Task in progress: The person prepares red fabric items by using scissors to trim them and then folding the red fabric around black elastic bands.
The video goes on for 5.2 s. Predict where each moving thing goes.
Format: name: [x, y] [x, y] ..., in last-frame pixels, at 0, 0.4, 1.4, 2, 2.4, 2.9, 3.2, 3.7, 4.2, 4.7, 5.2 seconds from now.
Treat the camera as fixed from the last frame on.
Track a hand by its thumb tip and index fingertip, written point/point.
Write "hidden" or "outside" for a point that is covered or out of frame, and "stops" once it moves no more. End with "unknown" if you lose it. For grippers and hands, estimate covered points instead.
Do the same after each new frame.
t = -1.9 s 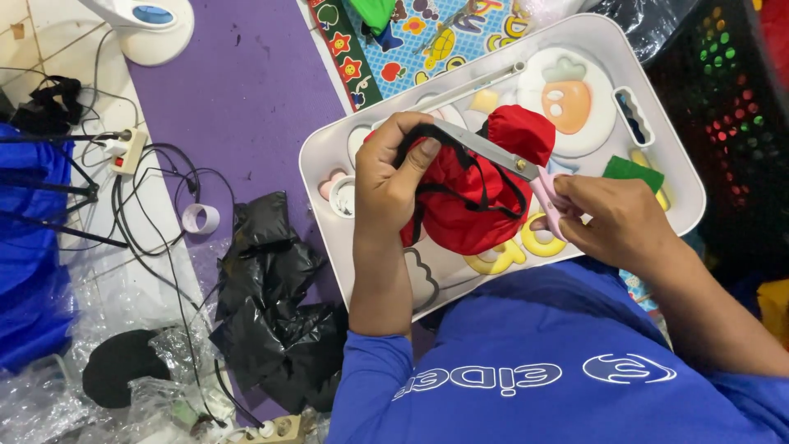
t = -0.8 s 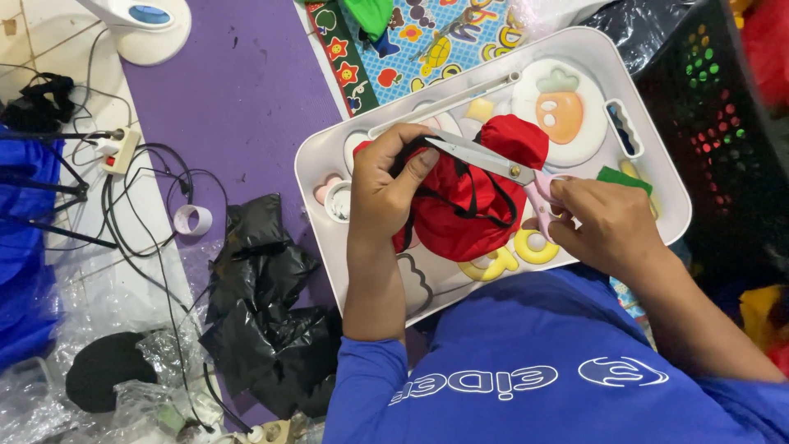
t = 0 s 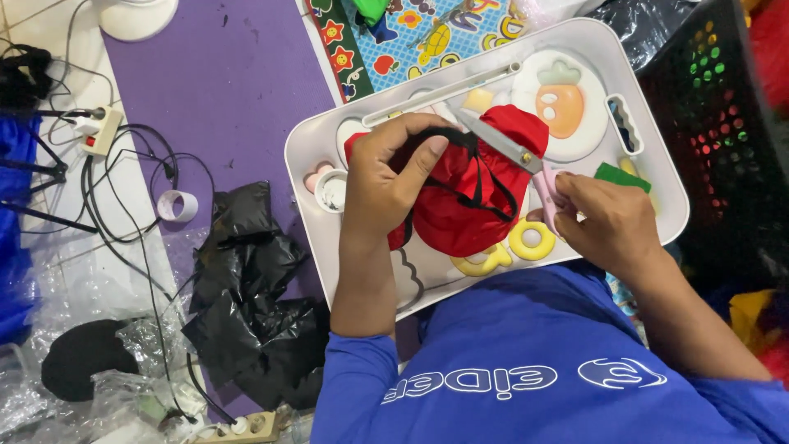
pink-handled scissors: [526, 158] [606, 101] [557, 123] [554, 120] [564, 112] stops
red fabric item with black elastic trim: [466, 187] [474, 175] [475, 170] [482, 170] [478, 169] [471, 166] [475, 170] [483, 173] [485, 173] [486, 169] [491, 170]
left hand: [443, 145]/[451, 131] [437, 152]/[441, 139] [427, 150]/[424, 127] [437, 153]/[449, 144] [446, 165]/[441, 180] [440, 173]/[437, 198] [448, 180]/[445, 200] [459, 180]/[469, 195] [460, 181]/[472, 199] [453, 161]/[457, 179] [476, 170]/[486, 169]
right hand: [555, 204]/[560, 192] [590, 164]/[615, 153] [562, 164]/[582, 165] [557, 163]/[572, 154] [542, 137]/[554, 125] [503, 166]/[503, 173] [516, 175]/[515, 183] [510, 184]/[508, 185] [512, 177]/[508, 184] [511, 164]/[509, 175] [510, 163]/[506, 172]

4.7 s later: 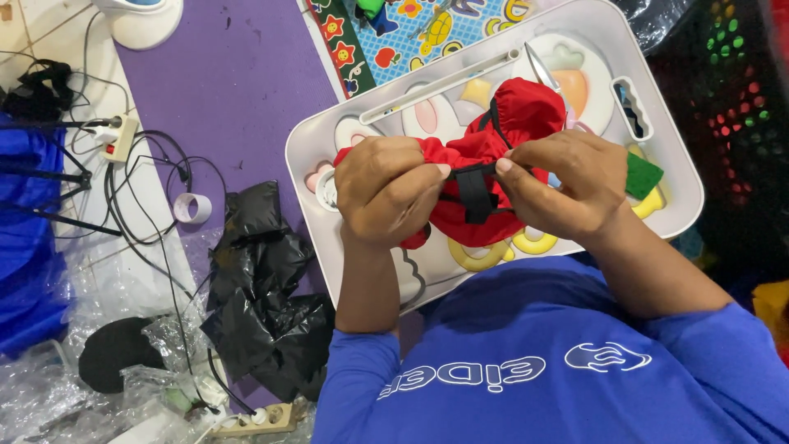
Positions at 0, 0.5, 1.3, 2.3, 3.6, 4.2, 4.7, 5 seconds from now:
pink-handled scissors: [562, 101] [562, 101] [562, 101] [562, 101] [589, 78] [545, 138] [540, 145] [538, 143]
red fabric item with black elastic trim: [476, 163] [483, 162] [486, 178] [488, 198] [467, 172] [471, 151] [464, 146] [464, 146]
left hand: [439, 156]/[444, 174] [466, 163]/[476, 162] [473, 190]/[460, 186] [441, 188]/[416, 179] [414, 150]/[428, 92] [430, 140]/[422, 87] [427, 137]/[412, 88] [433, 140]/[417, 87]
right hand: [505, 156]/[502, 168] [504, 154]/[500, 164] [492, 166]/[480, 158] [530, 128]/[531, 120] [605, 142]/[600, 130] [595, 184]/[605, 156] [597, 181]/[612, 157] [600, 174]/[612, 157]

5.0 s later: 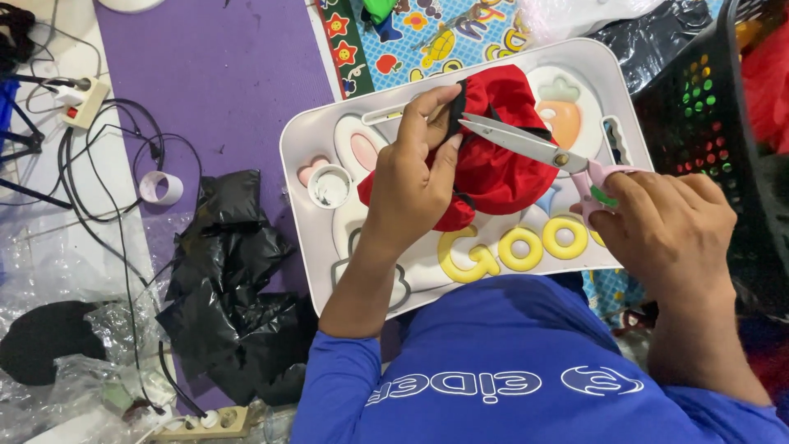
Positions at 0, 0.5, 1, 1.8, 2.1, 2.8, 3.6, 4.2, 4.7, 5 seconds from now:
pink-handled scissors: [561, 159] [553, 157] [553, 179] [551, 174] [565, 166] [565, 172] [589, 169] [557, 177] [576, 178] [563, 178]
left hand: [455, 145]/[451, 91] [464, 153]/[467, 99] [454, 148]/[452, 99] [452, 147]/[458, 98] [460, 149]/[462, 107] [456, 160]/[469, 116] [453, 164]/[470, 115] [455, 165]/[472, 119] [449, 166]/[471, 121] [445, 163]/[469, 121]
right hand: [596, 198]/[611, 183] [579, 199]/[593, 190] [580, 225]/[594, 201] [583, 218]/[594, 196] [596, 204]/[602, 197] [594, 210]/[612, 197] [596, 219]/[627, 194] [594, 222]/[606, 198] [611, 216]/[627, 202] [600, 213]/[621, 198]

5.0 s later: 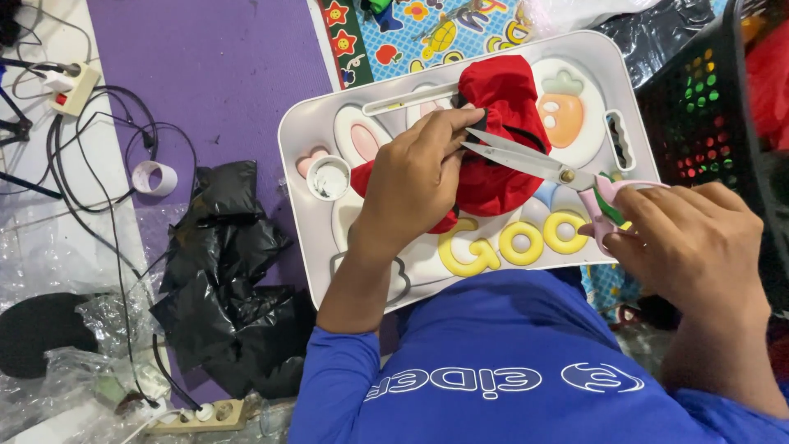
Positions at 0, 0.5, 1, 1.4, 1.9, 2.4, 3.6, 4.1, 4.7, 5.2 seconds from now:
pink-handled scissors: [567, 175] [586, 175] [567, 172] [646, 142] [620, 132] [533, 101] [541, 159] [535, 173] [539, 176] [552, 174]
red fabric item with black elastic trim: [489, 148] [491, 148] [491, 146] [491, 150] [491, 154] [494, 174] [478, 158] [460, 156] stops
left hand: [449, 158]/[475, 115] [448, 158]/[471, 117] [454, 160]/[475, 112] [464, 145]/[457, 101] [463, 153]/[475, 119] [491, 154]/[495, 146] [454, 116]/[454, 137] [442, 120]/[438, 146] stops
right hand: [602, 211]/[624, 197] [606, 224]/[634, 201] [612, 211]/[614, 208] [611, 205]/[645, 189] [575, 198]/[604, 183] [501, 176]/[526, 147] [520, 218]/[552, 200] [549, 231]/[569, 213] [561, 232]/[584, 210] [574, 233]/[592, 204]

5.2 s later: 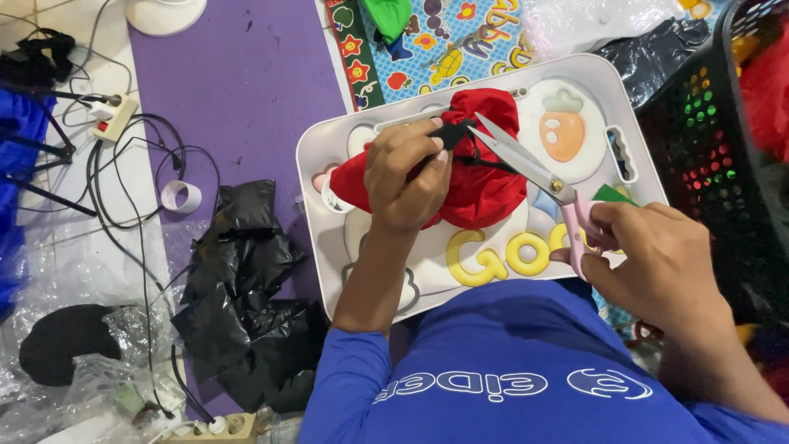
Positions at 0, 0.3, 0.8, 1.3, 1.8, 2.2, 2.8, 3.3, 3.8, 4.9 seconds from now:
pink-handled scissors: [556, 186] [543, 185] [618, 128] [573, 129] [560, 131] [560, 130] [570, 124] stops
red fabric item with black elastic trim: [466, 166] [466, 165] [464, 167] [484, 172] [473, 191] [468, 185] [477, 201] [480, 196] [479, 195] [477, 186]
left hand: [446, 134]/[441, 164] [446, 134]/[442, 164] [425, 134]/[437, 112] [437, 184]/[443, 170] [417, 167]/[419, 165] [425, 167]/[439, 146] [484, 186]/[494, 171] [480, 178]/[475, 153] [484, 174]/[494, 144] [519, 173]/[509, 137]
right hand: [581, 244]/[596, 215] [577, 240]/[585, 217] [628, 195]/[641, 171] [585, 169]/[600, 160] [575, 158]/[589, 165] [572, 178]/[586, 166] [521, 182]/[520, 180] [531, 180]/[528, 181] [512, 191]/[516, 183] [504, 178]/[498, 162]

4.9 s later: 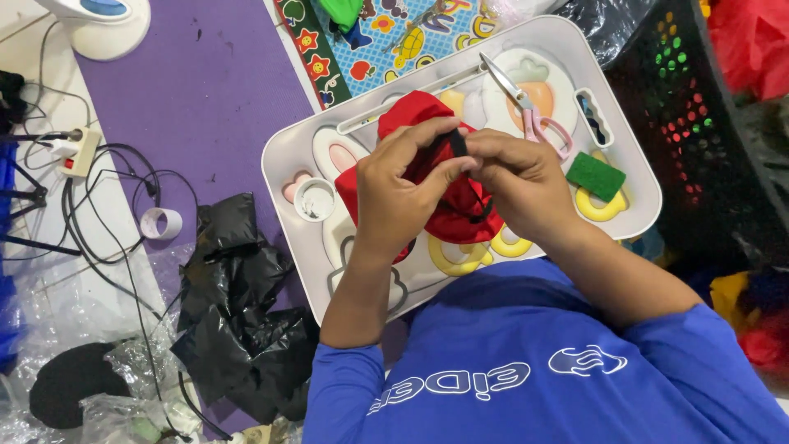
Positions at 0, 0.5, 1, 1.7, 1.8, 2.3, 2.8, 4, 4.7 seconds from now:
pink-handled scissors: [521, 100] [521, 100] [519, 102] [499, 164] [480, 177] [456, 198] [488, 182] [455, 208] [462, 210]
red fabric item with black elastic trim: [434, 179] [427, 169] [430, 170] [420, 169] [419, 169] [417, 163] [415, 163] [408, 166] [410, 184]
left hand: [473, 161]/[456, 125] [438, 145]/[422, 124] [442, 149]/[428, 133] [424, 134]/[404, 132] [419, 134]/[400, 136] [402, 135]/[390, 132] [403, 122]/[389, 132] [418, 137]/[397, 125] [417, 152]/[405, 139]
right hand: [464, 166]/[455, 150] [559, 150]/[566, 136] [537, 139]/[554, 140] [528, 234]/[556, 183] [531, 225]/[547, 180] [537, 217]/[541, 190] [555, 215]/[555, 187] [538, 232]/[535, 197] [554, 213]/[554, 190]

